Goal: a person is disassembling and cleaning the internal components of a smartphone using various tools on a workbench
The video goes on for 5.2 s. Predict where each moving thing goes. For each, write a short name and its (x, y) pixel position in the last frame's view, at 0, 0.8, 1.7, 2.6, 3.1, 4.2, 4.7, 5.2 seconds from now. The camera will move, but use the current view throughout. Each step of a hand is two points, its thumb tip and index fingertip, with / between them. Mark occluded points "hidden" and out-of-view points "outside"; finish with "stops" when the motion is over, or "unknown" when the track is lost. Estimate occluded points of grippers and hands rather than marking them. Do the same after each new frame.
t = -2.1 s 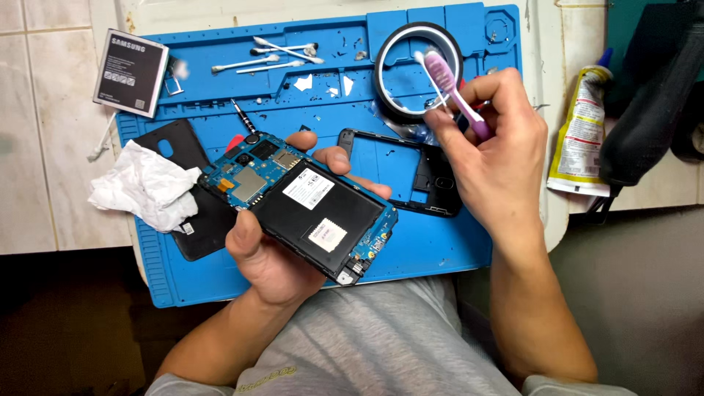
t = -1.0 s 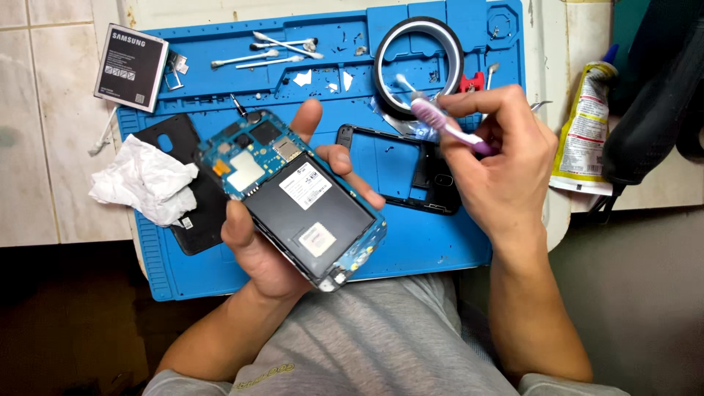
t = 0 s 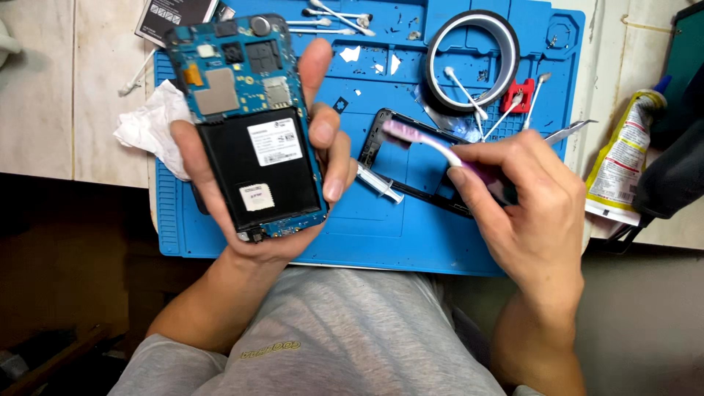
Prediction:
opened smartphone with exposed blue circuit board: (249, 128) (250, 145) (266, 142) (287, 116) (286, 109) (353, 144) (365, 162) (382, 180)
purple and white toothbrush: (460, 163) (429, 177) (457, 167) (442, 222) (422, 228) (483, 183) (475, 228) (490, 207)
black plastic phone midframe: (424, 163) (424, 163) (445, 142) (449, 161) stops
left hand: (166, 131)/(313, 45) (172, 144)/(327, 68) (187, 138)/(317, 61) (221, 106)/(327, 32) (207, 104)/(321, 21) (292, 109)/(407, 85) (304, 121)/(434, 116) (333, 139)/(448, 149)
right hand: (453, 165)/(455, 157) (438, 170)/(426, 152) (420, 180)/(428, 174) (457, 237)/(471, 215) (426, 250)/(435, 239) (510, 195)/(514, 176) (501, 220)/(498, 209) (516, 207)/(510, 195)

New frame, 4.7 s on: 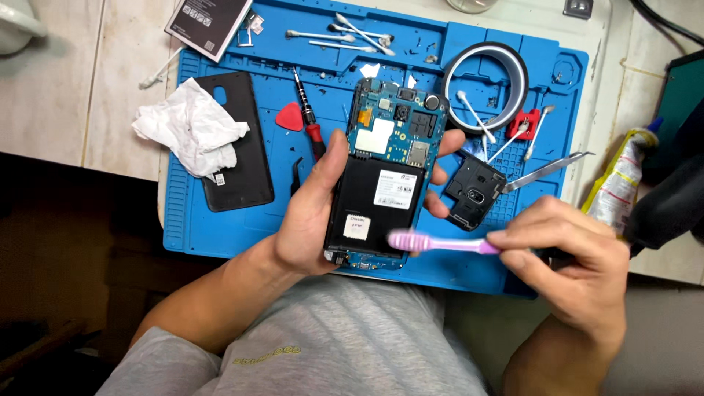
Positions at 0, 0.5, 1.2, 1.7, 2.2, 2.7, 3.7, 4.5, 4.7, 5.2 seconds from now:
opened smartphone with exposed blue circuit board: (386, 174) (400, 192) (407, 197) (414, 208) (417, 210) (417, 215) (399, 200) (396, 202) (397, 202) (346, 168)
purple and white toothbrush: (482, 245) (494, 227) (489, 222) (484, 211) (483, 205) (494, 191) (531, 207) (516, 205) (556, 185) (478, 164)
left hand: (335, 130)/(453, 136) (358, 149)/(463, 168) (367, 158)/(463, 172) (369, 169)/(470, 185) (366, 169)/(468, 205) (364, 173)/(463, 211) (329, 157)/(459, 201) (320, 149)/(452, 203) (318, 149)/(450, 209) (263, 130)/(411, 107)
right hand: (508, 240)/(505, 228) (522, 228)/(517, 216) (510, 231)/(510, 219) (504, 227)/(506, 212) (497, 221)/(504, 212) (517, 209)/(525, 200) (566, 201)/(578, 193) (545, 212)/(572, 202) (554, 192)/(601, 191) (496, 171)/(497, 180)

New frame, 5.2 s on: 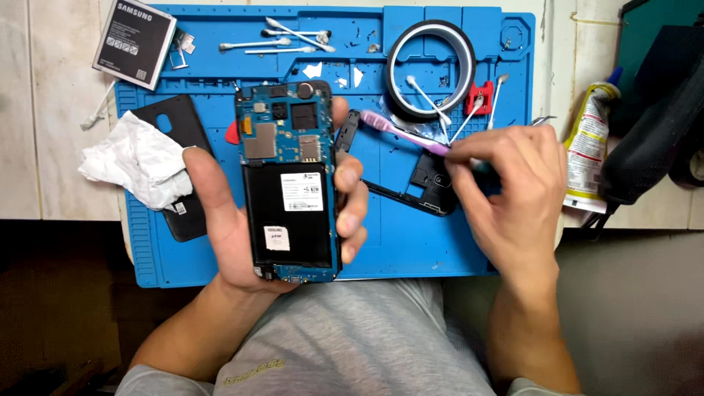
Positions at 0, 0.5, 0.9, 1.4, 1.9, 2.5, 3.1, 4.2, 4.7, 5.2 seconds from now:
opened smartphone with exposed blue circuit board: (288, 181) (288, 179) (282, 176) (273, 177) (280, 173) (293, 169) (308, 172) (313, 187) stops
purple and white toothbrush: (438, 148) (415, 156) stops
black plastic phone midframe: (396, 165) (396, 165) (398, 167) (400, 163) (430, 136) (524, 151) (419, 192) (469, 175) (436, 149) (426, 147)
left hand: (190, 159)/(346, 107) (193, 159)/(335, 110) (189, 166)/(324, 107) (179, 169)/(316, 103) (186, 162)/(313, 99) (210, 144)/(329, 110) (255, 144)/(351, 123) (220, 166)/(358, 118) (220, 169)/(361, 122) (209, 175)/(360, 120)
right hand: (451, 155)/(453, 165) (415, 214)/(449, 145) (420, 222)/(450, 151) (431, 206)/(441, 165) (490, 153)/(490, 135) (552, 155)/(558, 122) (503, 163)/(537, 143) (536, 183)/(588, 162) (463, 177)/(478, 143) (445, 182)/(454, 143)

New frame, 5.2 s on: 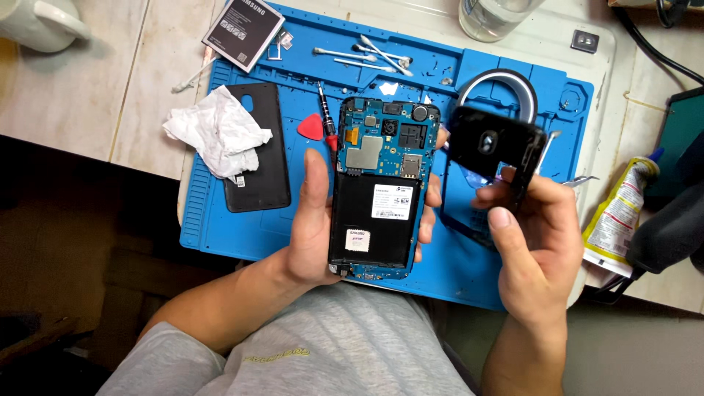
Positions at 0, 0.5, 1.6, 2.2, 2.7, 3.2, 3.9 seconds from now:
opened smartphone with exposed blue circuit board: (383, 188) (383, 190) (385, 188) (383, 185) (375, 182) (365, 171) (361, 170)
black plastic phone midframe: (489, 176) (484, 187) (518, 216) (511, 215) (518, 211) (492, 223) (530, 228)
left hand: (306, 154)/(439, 139) (302, 154)/(438, 138) (325, 148)/(436, 136) (325, 146)/(436, 136) (319, 147)/(430, 131) (304, 142)/(414, 115) (297, 140)/(410, 114)
right hand: (498, 212)/(511, 179) (515, 206)/(520, 174) (587, 222)/(456, 177) (586, 220)/(449, 173) (580, 224)/(461, 163) (460, 270)/(524, 166) (492, 276)/(543, 162)

